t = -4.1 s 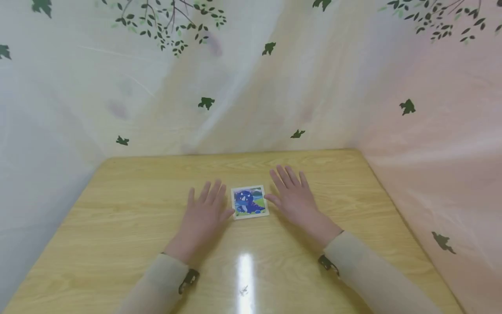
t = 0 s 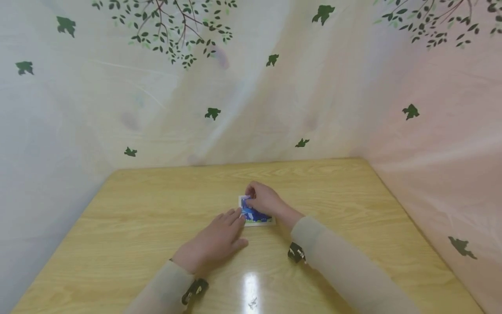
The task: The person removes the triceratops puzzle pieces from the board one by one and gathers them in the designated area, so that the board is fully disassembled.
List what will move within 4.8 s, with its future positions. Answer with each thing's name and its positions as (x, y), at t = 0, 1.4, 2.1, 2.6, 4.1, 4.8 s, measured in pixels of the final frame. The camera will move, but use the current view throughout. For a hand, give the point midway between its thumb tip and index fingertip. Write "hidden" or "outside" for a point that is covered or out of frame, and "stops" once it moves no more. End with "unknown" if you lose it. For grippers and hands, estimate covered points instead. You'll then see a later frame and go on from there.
blue and pink corner puzzle piece: (246, 201) (281, 194) (284, 198) (284, 198) hidden hidden
right hand: (247, 198) (282, 191) (286, 195) (285, 195) (250, 203) (251, 201)

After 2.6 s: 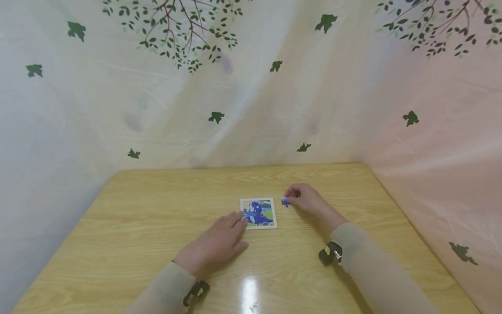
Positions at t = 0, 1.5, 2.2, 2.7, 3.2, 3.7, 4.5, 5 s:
blue and white edge puzzle piece: (257, 205) (257, 205) (257, 205) (268, 194) (293, 193) (297, 198) stops
right hand: (286, 198) (252, 206) (254, 204) (269, 193) (294, 190) (298, 196) (297, 196) (291, 183)

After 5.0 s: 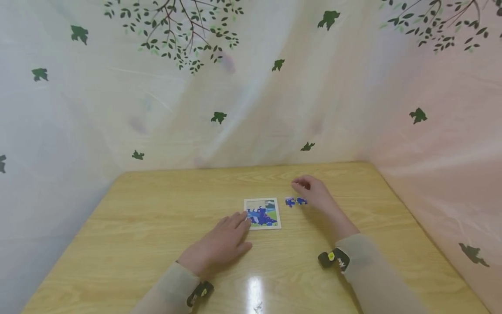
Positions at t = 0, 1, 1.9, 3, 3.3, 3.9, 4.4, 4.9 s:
green and pale blue corner puzzle piece: (271, 204) (271, 204) (271, 204) (271, 199) (275, 190) (299, 187) (313, 190) (316, 197)
right hand: (294, 183) (269, 202) (269, 207) (269, 197) (272, 187) (299, 184) (312, 186) (315, 194)

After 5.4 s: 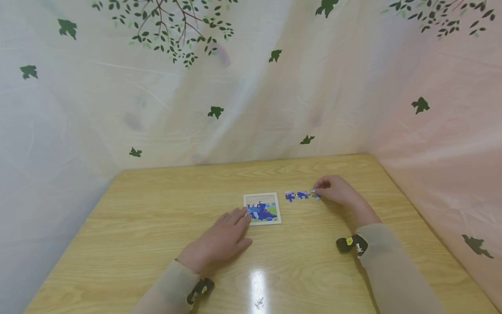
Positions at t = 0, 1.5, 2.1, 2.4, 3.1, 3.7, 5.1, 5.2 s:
light blue edge puzzle piece: (252, 209) (252, 209) (252, 209) (252, 209) (252, 209) (252, 209) (256, 198) (261, 197)
right hand: (315, 190) (315, 182) (279, 185) (261, 192) (253, 206) (254, 208) (258, 195) (263, 194)

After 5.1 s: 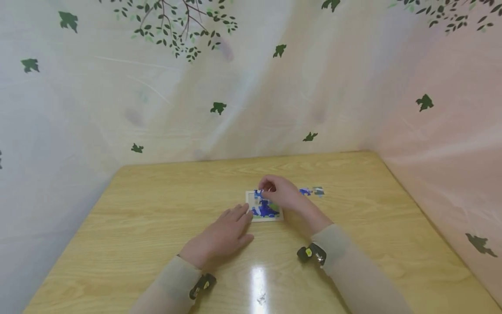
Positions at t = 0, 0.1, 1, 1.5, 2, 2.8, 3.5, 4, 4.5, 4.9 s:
light blue edge puzzle piece: (259, 194) (264, 194) (295, 201) stops
right hand: (261, 192) (265, 190) (297, 199) (297, 200) (297, 201) (297, 194) (266, 195) (264, 201) stops

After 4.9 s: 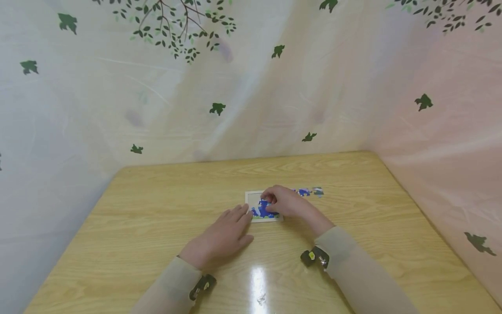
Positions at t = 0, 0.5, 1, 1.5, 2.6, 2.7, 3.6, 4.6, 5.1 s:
dark blue puzzle piece: (264, 205) (265, 204) (267, 204) (273, 195) (307, 201) (308, 204) (310, 206) (309, 208) hidden
right hand: (265, 203) (265, 203) (267, 201) (275, 194) (308, 195) (309, 197) (310, 204) (290, 195) (271, 202)

